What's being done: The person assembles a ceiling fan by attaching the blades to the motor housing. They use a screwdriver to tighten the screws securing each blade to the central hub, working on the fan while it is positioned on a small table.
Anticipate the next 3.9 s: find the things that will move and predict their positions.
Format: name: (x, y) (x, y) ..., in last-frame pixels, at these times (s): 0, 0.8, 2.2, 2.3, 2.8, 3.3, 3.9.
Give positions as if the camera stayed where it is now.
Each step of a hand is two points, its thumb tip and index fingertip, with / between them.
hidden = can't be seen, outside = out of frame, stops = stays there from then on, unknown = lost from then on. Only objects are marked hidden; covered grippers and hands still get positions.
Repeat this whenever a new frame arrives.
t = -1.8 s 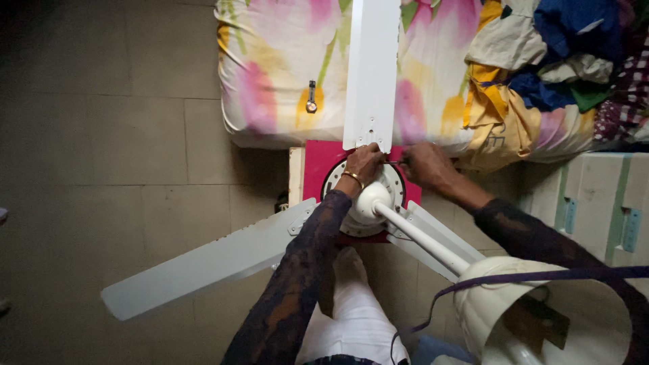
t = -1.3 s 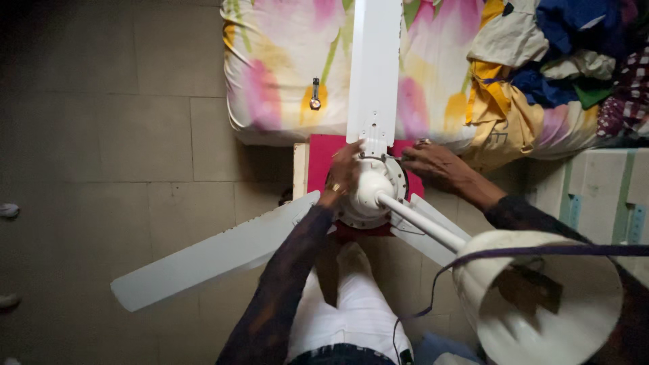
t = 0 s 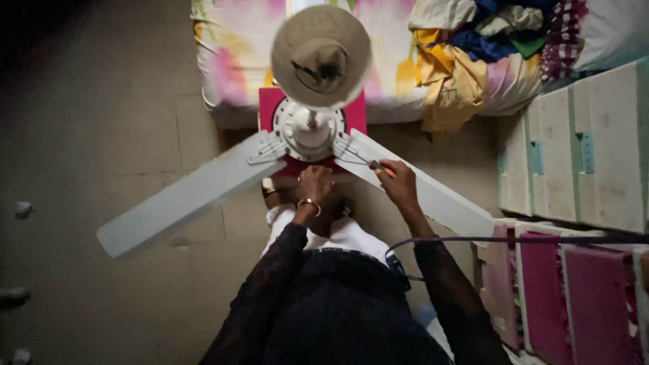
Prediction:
left hand: (332, 182)/(330, 170) (330, 173)/(325, 166) (342, 183)/(335, 182) (341, 182)/(334, 181) (342, 184)/(335, 184) (341, 190)/(333, 191) (340, 183)/(333, 185)
right hand: (378, 170)/(381, 162) (367, 170)/(369, 161) (352, 191)/(350, 182) (348, 187)/(346, 178) (358, 192)/(354, 183) (357, 190)/(353, 180) (362, 166)/(366, 157)

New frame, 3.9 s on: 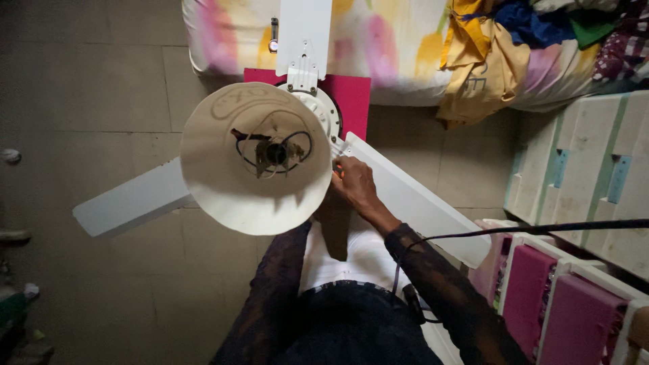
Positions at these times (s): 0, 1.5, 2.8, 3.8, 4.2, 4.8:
orange and black screwdriver: (338, 167) hidden (300, 169) (295, 173) (294, 165) (326, 158)
left hand: (316, 171)/(308, 171) (319, 168)/(311, 170) (323, 158)/(323, 166) (319, 157)/(316, 159) (320, 164)/(313, 165) (308, 162)/(296, 159)
right hand: (331, 173)/(337, 162) (322, 182)/(315, 170) (305, 170)/(314, 170) (307, 180)/(296, 165) (302, 168)/(296, 164) (331, 160)/(332, 155)

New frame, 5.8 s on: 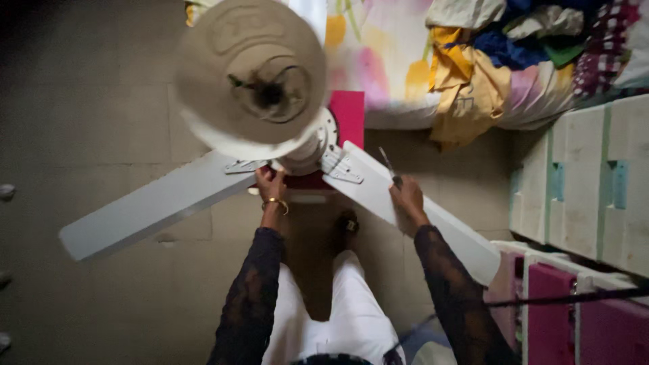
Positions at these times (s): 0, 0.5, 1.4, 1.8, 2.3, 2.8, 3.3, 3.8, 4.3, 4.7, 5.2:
white three-blade ceiling fan: (297, 137) (297, 137) (311, 119) (306, 124) (305, 123) (297, 121) (298, 121) (290, 114) (291, 115) (293, 111) (294, 110)
orange and black screwdriver: (394, 176) (343, 195) (284, 140) (335, 160) (315, 167) (294, 173) (259, 138) (249, 82) (252, 88) stops
left hand: (282, 167)/(259, 163) (221, 172)/(215, 166) (206, 146)/(201, 145) (193, 136)/(192, 136) (190, 116)/(185, 114) (184, 93)/(182, 83) (162, 130)/(163, 145) (157, 121)/(169, 131) (157, 125)/(157, 127) (161, 120)/(169, 129) (146, 123)/(146, 132)
right hand: (390, 186)/(398, 179) (333, 199)/(342, 194) (282, 145)/(288, 139) (339, 167)/(337, 163) (315, 172)/(314, 165) (295, 181)/(299, 176) (255, 145)/(259, 143) (246, 91)/(252, 91) (254, 95)/(256, 96) stops

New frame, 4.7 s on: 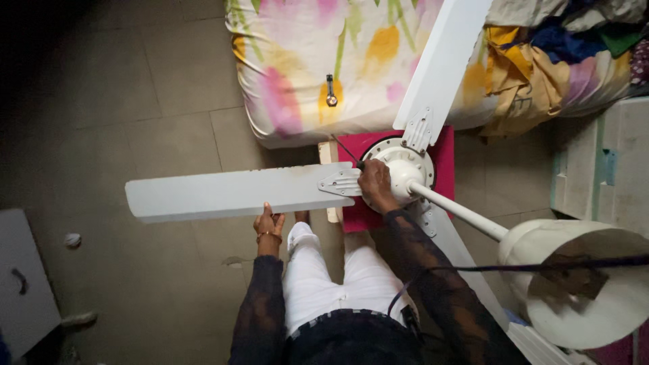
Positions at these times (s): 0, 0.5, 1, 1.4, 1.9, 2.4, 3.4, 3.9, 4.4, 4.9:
orange and black screwdriver: (358, 162) (361, 162) (358, 164) (359, 164) (361, 166) (360, 165) (390, 188) (388, 189) (388, 190) (379, 200)
left hand: (266, 200)/(272, 205) (251, 205)/(248, 210) (253, 215)/(244, 214) (253, 212)/(250, 216) (255, 197)/(226, 207) (356, 178)/(341, 155) (368, 178)/(367, 163) (370, 169)/(369, 168) (375, 176)/(375, 184) (369, 168)/(369, 168)
right hand: (366, 168)/(365, 169) (368, 171)/(369, 169) (368, 171)/(364, 169) (367, 169)/(364, 168) (369, 172)/(367, 168) (367, 173)/(365, 170) (391, 198)/(395, 184) (389, 198)/(390, 186) (392, 195)/(387, 186) (378, 204)/(393, 190)

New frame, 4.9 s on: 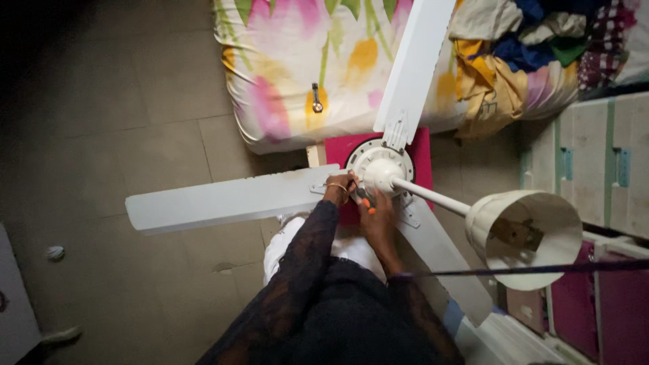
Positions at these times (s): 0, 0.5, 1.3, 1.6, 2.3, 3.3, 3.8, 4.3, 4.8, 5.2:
left hand: (355, 171)/(355, 171) (350, 168)/(354, 174) (350, 168)/(352, 169) (347, 169)/(350, 170) (347, 166)/(350, 168) (342, 165)/(346, 168) (343, 166)/(346, 169) stops
right hand: (362, 200)/(376, 187) (363, 212)/(364, 195) (362, 202)/(361, 205) (357, 211)/(365, 198) (356, 212)/(360, 195) (356, 209)/(363, 198) (354, 208)/(358, 201) (358, 203)/(355, 198) (359, 199)/(354, 199) (353, 202)/(365, 192)

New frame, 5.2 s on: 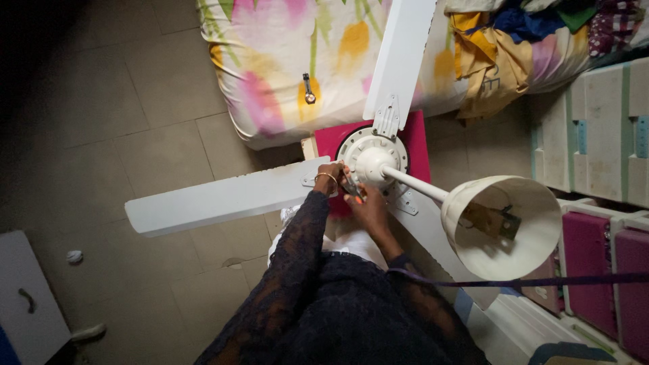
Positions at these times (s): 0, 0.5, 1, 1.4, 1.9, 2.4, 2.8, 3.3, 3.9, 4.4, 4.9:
orange and black screwdriver: (354, 191) (352, 191) (353, 187) (347, 188) (350, 188) (346, 177) (349, 172) (352, 174) (354, 170) stops
right hand: (347, 197)/(359, 186) (352, 201)/(358, 186) (355, 194)/(356, 184) (344, 195)/(347, 203) (348, 197)/(351, 179) (353, 194)/(342, 180) (353, 183)/(352, 169) (352, 184)/(356, 170) (358, 178)/(356, 166) (359, 175)/(357, 165) (351, 177)/(356, 160)

